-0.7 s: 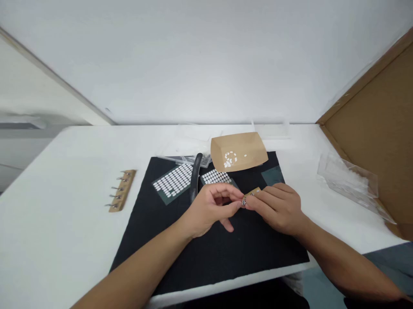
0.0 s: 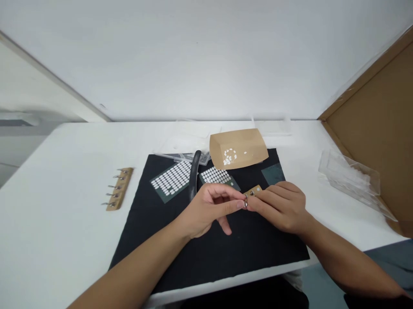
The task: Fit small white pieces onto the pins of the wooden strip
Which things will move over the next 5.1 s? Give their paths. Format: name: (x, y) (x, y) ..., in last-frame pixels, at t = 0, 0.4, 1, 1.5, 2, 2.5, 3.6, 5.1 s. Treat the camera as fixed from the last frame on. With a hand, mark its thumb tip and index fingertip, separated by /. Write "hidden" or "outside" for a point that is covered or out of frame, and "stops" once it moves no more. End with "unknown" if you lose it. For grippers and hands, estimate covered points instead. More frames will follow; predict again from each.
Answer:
left hand: (246, 205)/(246, 201) (245, 206)/(246, 202) (247, 207)/(245, 201) (240, 206)/(244, 208) (245, 210)/(247, 206) (246, 210)/(249, 208) (238, 202)/(244, 202) (243, 214)/(241, 208)
right hand: (249, 203)/(251, 203) (251, 202)/(252, 203) (250, 206)/(250, 206) (244, 214)/(245, 206) (246, 209)/(248, 205) (246, 217)/(248, 211) (245, 206)/(247, 207) (246, 206)/(250, 219)

